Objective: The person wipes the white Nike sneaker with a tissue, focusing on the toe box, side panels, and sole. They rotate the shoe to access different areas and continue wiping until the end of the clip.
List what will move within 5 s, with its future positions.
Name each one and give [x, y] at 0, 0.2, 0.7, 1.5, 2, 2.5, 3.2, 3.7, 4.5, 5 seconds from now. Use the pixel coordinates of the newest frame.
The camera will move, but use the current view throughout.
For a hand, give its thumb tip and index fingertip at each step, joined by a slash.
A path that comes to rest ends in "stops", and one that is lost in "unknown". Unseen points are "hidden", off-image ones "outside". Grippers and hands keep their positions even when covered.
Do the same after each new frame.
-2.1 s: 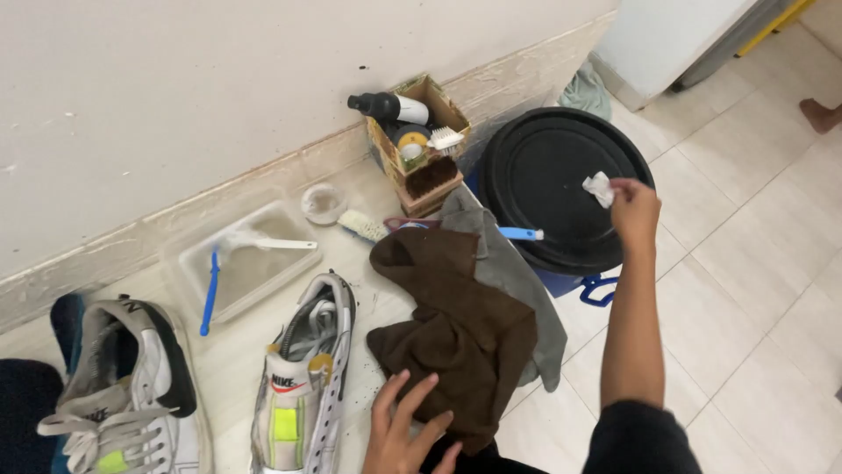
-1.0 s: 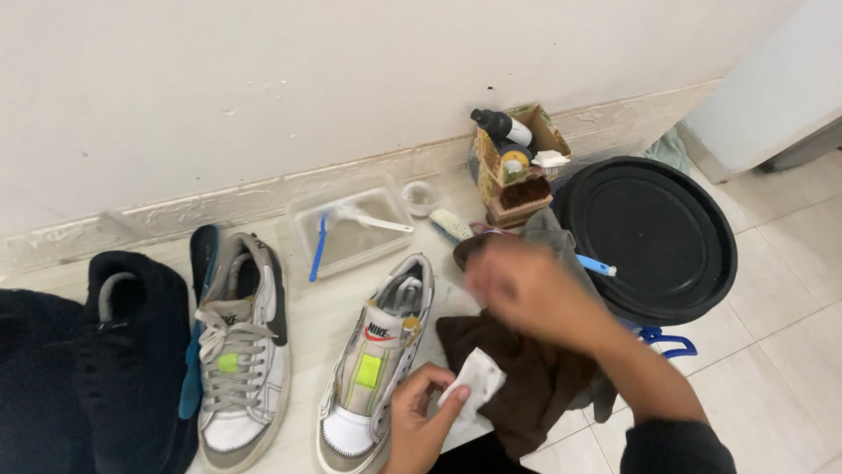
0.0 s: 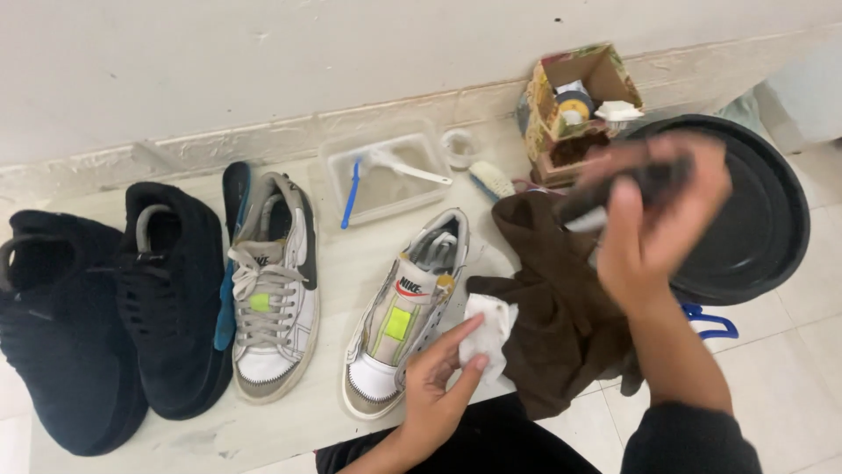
white tissue: [488, 334] [481, 334] [485, 350] [485, 352] [486, 352] [487, 352] [483, 366] [478, 368] [478, 369] [494, 360]
black and white spray bottle: [621, 194] [577, 303] [524, 336] [527, 335] [527, 337] [525, 336] [523, 130] [515, 134] stops
left hand: [486, 358]/[482, 317] [484, 355]/[472, 308] [492, 369]/[465, 299] [489, 373]/[448, 293] [489, 374]/[448, 294] [490, 372]/[450, 293] [481, 390]/[433, 308] [476, 392]/[431, 311] [471, 376]/[470, 348] [474, 372]/[482, 360]
right hand: [630, 176]/[658, 151] [533, 319]/[543, 305] [498, 347]/[489, 327] [503, 347]/[496, 326] [509, 354]/[495, 329] [510, 353]/[496, 328] [511, 134]/[534, 94] [504, 190]/[518, 166] [482, 371]/[477, 364] [491, 374]/[492, 372]

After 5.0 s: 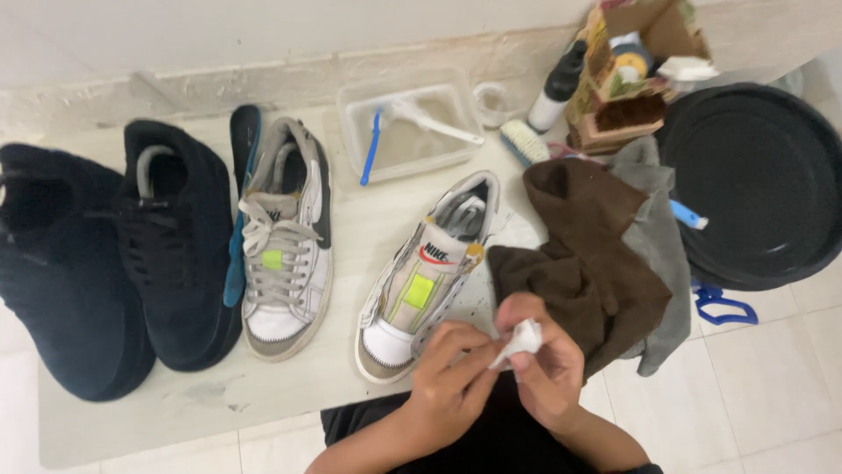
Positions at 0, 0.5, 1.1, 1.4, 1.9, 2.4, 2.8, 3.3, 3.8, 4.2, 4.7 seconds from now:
white tissue: [520, 342] [511, 320] [460, 350] [458, 356] [463, 399] [469, 399] [464, 397] [469, 405] [477, 376] [472, 401] [473, 404]
white Nike sneaker without laces: [425, 278] [435, 261] [420, 268] stops
left hand: [497, 353]/[507, 341] [439, 354]/[435, 290] [430, 386]/[395, 293] [425, 364]/[429, 324] [420, 357]/[426, 320] [418, 356]/[428, 319] [427, 350]/[427, 316] [420, 355]/[428, 317] [409, 366]/[428, 319] [419, 356]/[428, 317] [415, 358]/[428, 319]
right hand: [517, 357]/[516, 353] [504, 327]/[502, 326] [453, 356]/[457, 352] [454, 352]/[453, 348] [471, 412]/[471, 404] [477, 406]/[483, 404] [471, 402]/[479, 408] [472, 415]/[477, 411] [468, 379]/[477, 368] [472, 408]/[481, 390] [471, 418]/[481, 406]

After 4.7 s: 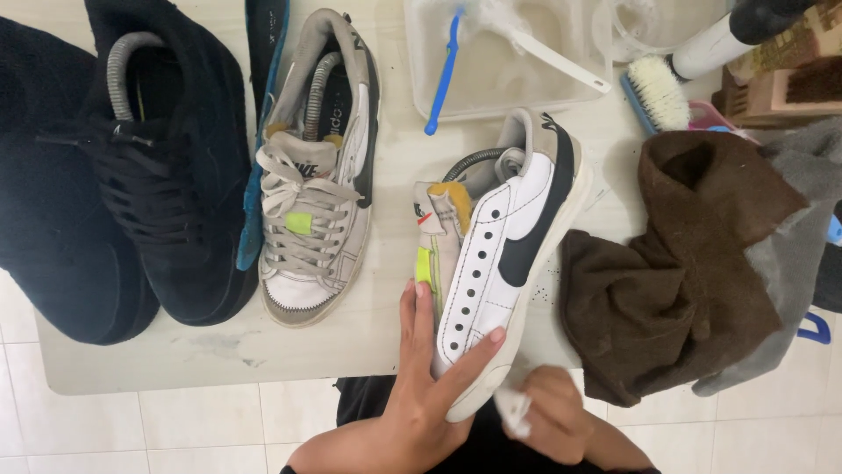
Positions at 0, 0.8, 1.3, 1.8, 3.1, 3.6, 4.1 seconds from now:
left hand: [463, 363]/[495, 338] [462, 362]/[497, 337] [465, 364]/[497, 336] [458, 375]/[496, 338] [454, 371]/[503, 341] [451, 381]/[502, 340] [447, 389]/[502, 340]
right hand: [508, 421]/[522, 413] [507, 416]/[522, 411] [517, 419]/[526, 419] [522, 410]/[531, 416] [521, 397]/[528, 399] [525, 414]/[523, 409] [523, 411]/[528, 409]

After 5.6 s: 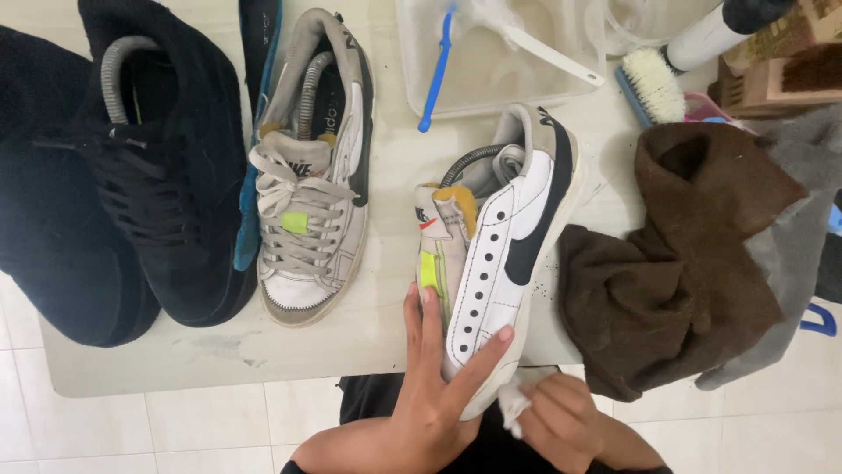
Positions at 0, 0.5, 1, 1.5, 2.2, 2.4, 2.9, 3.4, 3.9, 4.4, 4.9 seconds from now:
left hand: [455, 364]/[504, 335] [452, 365]/[508, 336] [444, 366]/[507, 336] [439, 377]/[507, 335] [448, 364]/[508, 335] [450, 371]/[507, 337] [447, 372]/[506, 337] [445, 370]/[510, 336] [445, 371]/[508, 337] [447, 364]/[511, 337] [471, 355]/[511, 336]
right hand: [520, 397]/[527, 406] [523, 409]/[531, 396] [529, 406]/[543, 417] [520, 411]/[522, 406] [520, 385]/[530, 395] [528, 404]/[530, 403] [523, 395]/[527, 402] [520, 396]/[524, 404] [523, 398]/[527, 399] [527, 401]/[535, 391] [524, 402]/[534, 401]

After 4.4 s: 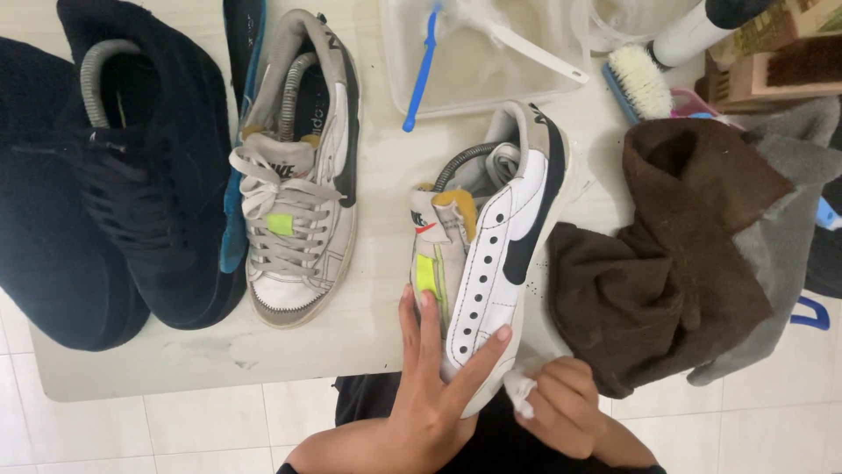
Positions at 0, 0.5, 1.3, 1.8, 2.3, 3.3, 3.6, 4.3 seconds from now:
white tissue: [520, 391] [517, 396] [523, 397] [512, 401] [509, 405] [525, 374] [510, 389] [543, 371]
left hand: [440, 363]/[502, 336] [463, 353]/[502, 334] [466, 352]/[505, 334] [476, 353]/[506, 333] [452, 359]/[504, 334] [478, 351]/[506, 334] [459, 357]/[500, 335] [474, 359]/[493, 334]
right hand: [520, 400]/[529, 389] [518, 401]/[528, 400] [516, 404]/[535, 399] [520, 402]/[527, 399] [514, 406]/[518, 402] [523, 386]/[532, 372] [517, 396]/[523, 390] [544, 369]/[540, 370]

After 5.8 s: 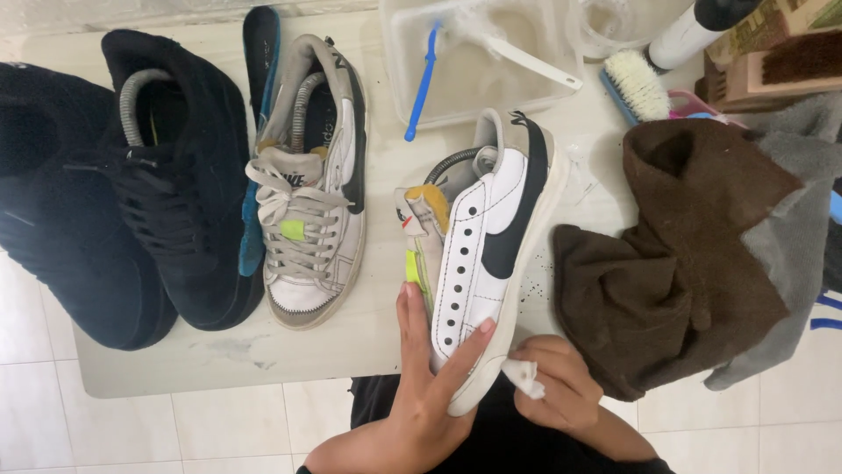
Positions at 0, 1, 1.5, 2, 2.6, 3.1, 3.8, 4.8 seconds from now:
white tissue: [524, 377] [510, 392] [515, 379] [548, 333] [549, 324] [542, 322] [509, 396] [529, 409]
white Nike sneaker without laces: [479, 259] [480, 261] [478, 262] [473, 268] [458, 278] [454, 283] [468, 314] [496, 309]
left hand: [473, 355]/[488, 330] [473, 358]/[487, 330] [470, 358]/[487, 330] [453, 374]/[465, 334] [428, 393]/[435, 330] [423, 398]/[412, 343] [439, 428]/[433, 404] [463, 420]/[493, 397]
right hand: [522, 375]/[515, 364] [514, 407]/[514, 391] [515, 400]/[517, 372] [542, 329]/[544, 326] [550, 331]/[542, 317] [546, 329]/[537, 309] [514, 425]/[527, 402] [535, 423]/[538, 406]

